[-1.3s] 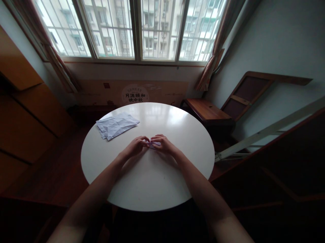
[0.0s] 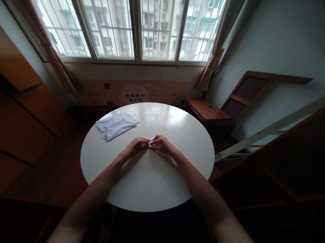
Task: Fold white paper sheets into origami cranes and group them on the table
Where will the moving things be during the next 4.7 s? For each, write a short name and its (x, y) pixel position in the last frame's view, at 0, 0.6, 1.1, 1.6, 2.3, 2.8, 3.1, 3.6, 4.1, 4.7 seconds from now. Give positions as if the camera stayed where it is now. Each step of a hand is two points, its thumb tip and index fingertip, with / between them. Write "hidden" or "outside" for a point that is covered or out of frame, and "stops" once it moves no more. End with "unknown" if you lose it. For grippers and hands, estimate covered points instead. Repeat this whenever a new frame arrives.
white origami paper crane: (151, 143) (150, 144) (152, 143) (152, 143) (151, 143) (151, 142) (145, 130) (150, 136) stops
left hand: (149, 147)/(149, 149) (149, 146)/(151, 146) (149, 147)/(152, 148) (149, 149)/(151, 148) (149, 146)/(148, 143) (146, 146)/(147, 143) (141, 135)/(140, 135) (150, 140)/(147, 140) (148, 137)/(148, 137) (148, 138)/(150, 136)
right hand: (151, 147)/(149, 145) (153, 144)/(152, 143) (155, 145)/(155, 143) (155, 145)/(155, 143) (153, 143)/(153, 142) (157, 137)/(156, 133) (155, 135)/(155, 137) (148, 141)/(147, 141) (149, 139)/(153, 138) (152, 139)/(152, 138)

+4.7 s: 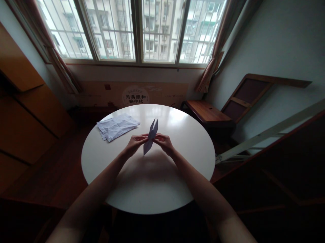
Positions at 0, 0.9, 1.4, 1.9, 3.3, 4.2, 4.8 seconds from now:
white origami paper crane: (151, 137) (151, 137) (151, 136) (151, 136) (149, 145) (149, 147) (149, 148)

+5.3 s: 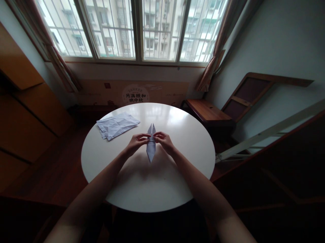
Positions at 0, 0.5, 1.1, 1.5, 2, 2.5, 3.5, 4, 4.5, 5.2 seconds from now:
white origami paper crane: (151, 143) (152, 142) (149, 141) (149, 141) (151, 141) (149, 141) (151, 134) stops
left hand: (150, 141)/(151, 136) (152, 146)/(154, 140) (150, 138)/(150, 140) (150, 138)/(147, 135) (151, 140)/(150, 139) (148, 137)/(146, 129) (151, 138)/(149, 137) (151, 140)/(150, 139) (151, 141)/(152, 139) (150, 138)/(148, 136)

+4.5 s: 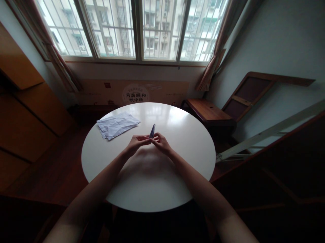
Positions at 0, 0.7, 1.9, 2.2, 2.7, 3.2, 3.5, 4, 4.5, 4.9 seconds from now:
left hand: (151, 141)/(152, 139) (150, 138)/(148, 136) (150, 139)/(148, 130) (150, 140)/(149, 130) (150, 140)/(149, 133) (150, 139)/(150, 137) (148, 136)/(151, 136) (151, 142)/(151, 134) (151, 140)/(149, 138) (151, 138)/(151, 136)
right hand: (149, 139)/(152, 139) (151, 137)/(153, 135) (153, 138)/(153, 131) (153, 138)/(153, 131) (153, 138)/(154, 135) (151, 140)/(152, 137) (153, 140)/(150, 139) (152, 139)/(153, 134) (151, 141)/(155, 132) (152, 138)/(150, 133)

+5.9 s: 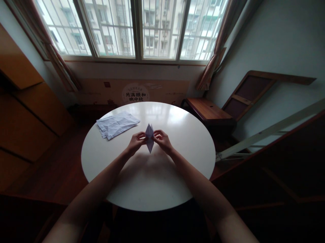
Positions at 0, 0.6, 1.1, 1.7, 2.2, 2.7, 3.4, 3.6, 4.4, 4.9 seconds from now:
white origami paper crane: (150, 138) (150, 139) (150, 138) (150, 139) (150, 139) (148, 142) (147, 148) (146, 147) stops
left hand: (150, 138)/(148, 136) (150, 139)/(150, 136) (150, 138)/(149, 137) (151, 139)/(150, 139) (151, 139)/(151, 139) (151, 140)/(152, 134) (152, 142)/(152, 144) (152, 141)/(151, 144) (152, 140)/(150, 142) (151, 139)/(148, 142)

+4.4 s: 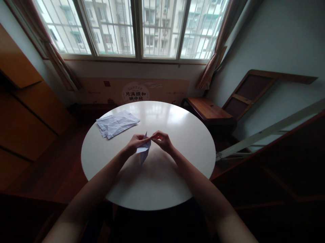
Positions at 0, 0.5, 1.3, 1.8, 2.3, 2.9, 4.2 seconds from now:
white origami paper crane: (144, 146) (144, 146) (144, 147) (145, 146) (145, 147) (148, 139) (147, 134)
left hand: (152, 139)/(150, 141) (151, 139)/(147, 141) (152, 139)/(148, 143) (152, 139)/(147, 143) (152, 139)/(148, 142) (146, 131)/(154, 135) (144, 136)/(147, 135)
right hand: (150, 138)/(152, 139) (150, 139)/(151, 138) (150, 139)/(150, 138) (150, 139)/(151, 139) (151, 139)/(152, 136) (156, 134)/(158, 130) (154, 135)/(153, 134)

